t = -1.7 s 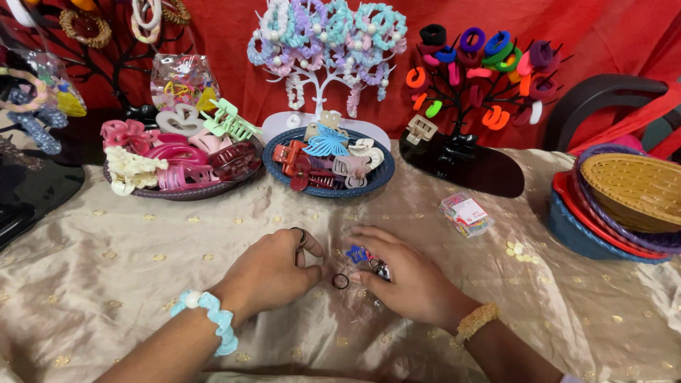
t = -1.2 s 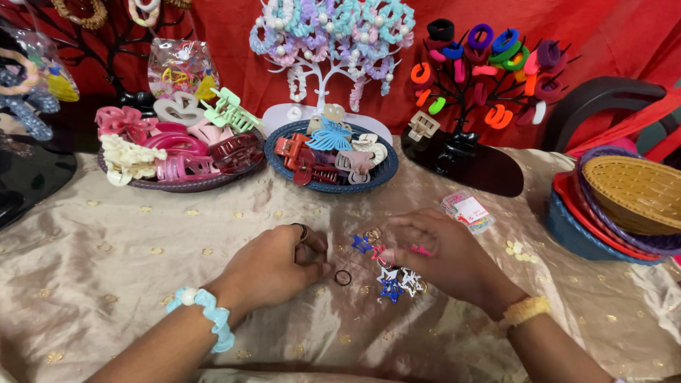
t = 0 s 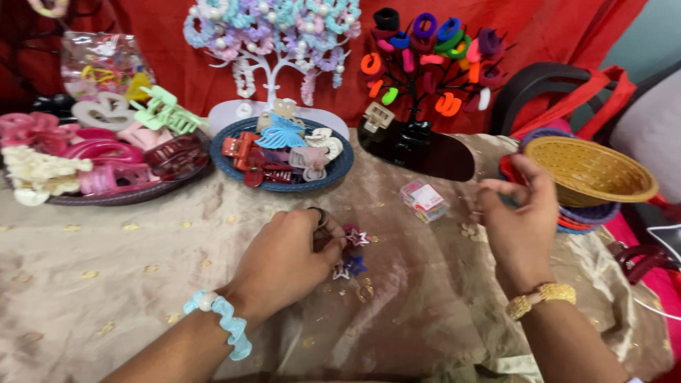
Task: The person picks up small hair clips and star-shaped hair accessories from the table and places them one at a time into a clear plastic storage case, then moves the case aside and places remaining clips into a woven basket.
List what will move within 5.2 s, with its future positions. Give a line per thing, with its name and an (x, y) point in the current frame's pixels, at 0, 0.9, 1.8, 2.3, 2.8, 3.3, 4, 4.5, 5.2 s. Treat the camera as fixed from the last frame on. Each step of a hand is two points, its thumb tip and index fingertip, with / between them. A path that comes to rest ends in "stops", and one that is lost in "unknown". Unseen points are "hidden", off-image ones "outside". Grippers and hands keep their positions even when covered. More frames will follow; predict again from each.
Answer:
yellow woven basket: (587, 170) (490, 113) (208, 308) (212, 294) (212, 295) (212, 295) (216, 294) (209, 297) (211, 295)
black star hair clip: hidden hidden hidden (335, 219) (236, 213) (184, 222) (175, 234) (167, 232) (177, 240)
left hand: (337, 243)/(335, 240) (364, 211)/(365, 212) (173, 273)/(173, 274) (177, 268)/(153, 273) (138, 233)/(145, 219) (176, 236)/(185, 236) (138, 247)/(151, 251) (147, 250)/(166, 260) (147, 248)/(166, 255)
right hand: (483, 189)/(513, 157) (512, 168)/(512, 176) (349, 235)/(345, 216) (342, 225)/(336, 213) (251, 216)/(241, 202) (208, 206)/(191, 206) (188, 234)/(184, 227) (186, 229)/(180, 225) (204, 227)/(209, 221)

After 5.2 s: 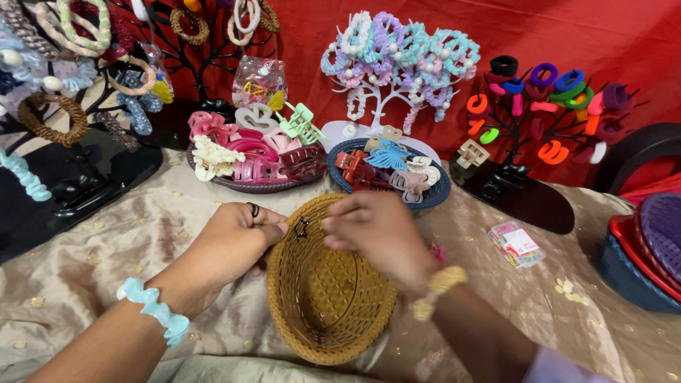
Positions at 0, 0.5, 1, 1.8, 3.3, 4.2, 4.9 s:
pink star hair clip: hidden hidden (398, 221) (335, 214) (325, 203) (328, 210) (328, 210)
left hand: (285, 229)/(295, 238) (276, 216)/(286, 225) (305, 201)/(315, 200) (329, 219)/(327, 237) (289, 231)/(285, 232) (283, 220)/(276, 219) (322, 199)/(324, 196)
right hand: (330, 222)/(331, 218) (435, 264)/(432, 255) (413, 215)/(401, 214) (349, 213)/(341, 214) (339, 197)/(330, 192) (408, 216)/(405, 210) (434, 255)/(434, 253)

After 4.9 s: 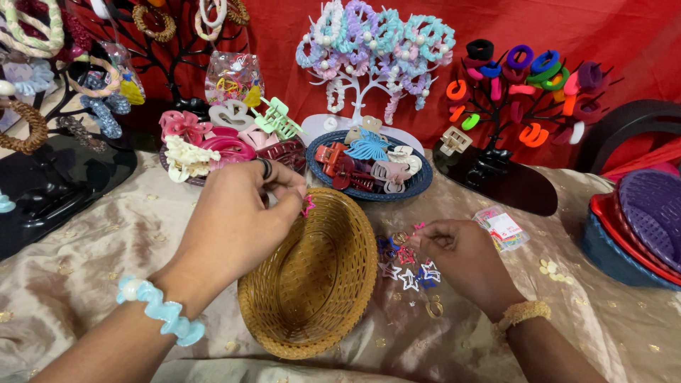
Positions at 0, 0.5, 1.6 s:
coral pink star hair clip: (417, 230) (336, 198) (329, 206)
left hand: (294, 193)/(297, 190) (331, 213)/(338, 220) (317, 225)/(297, 233)
right hand: (415, 242)/(415, 240) (353, 207)/(343, 201) (345, 216)/(337, 213)

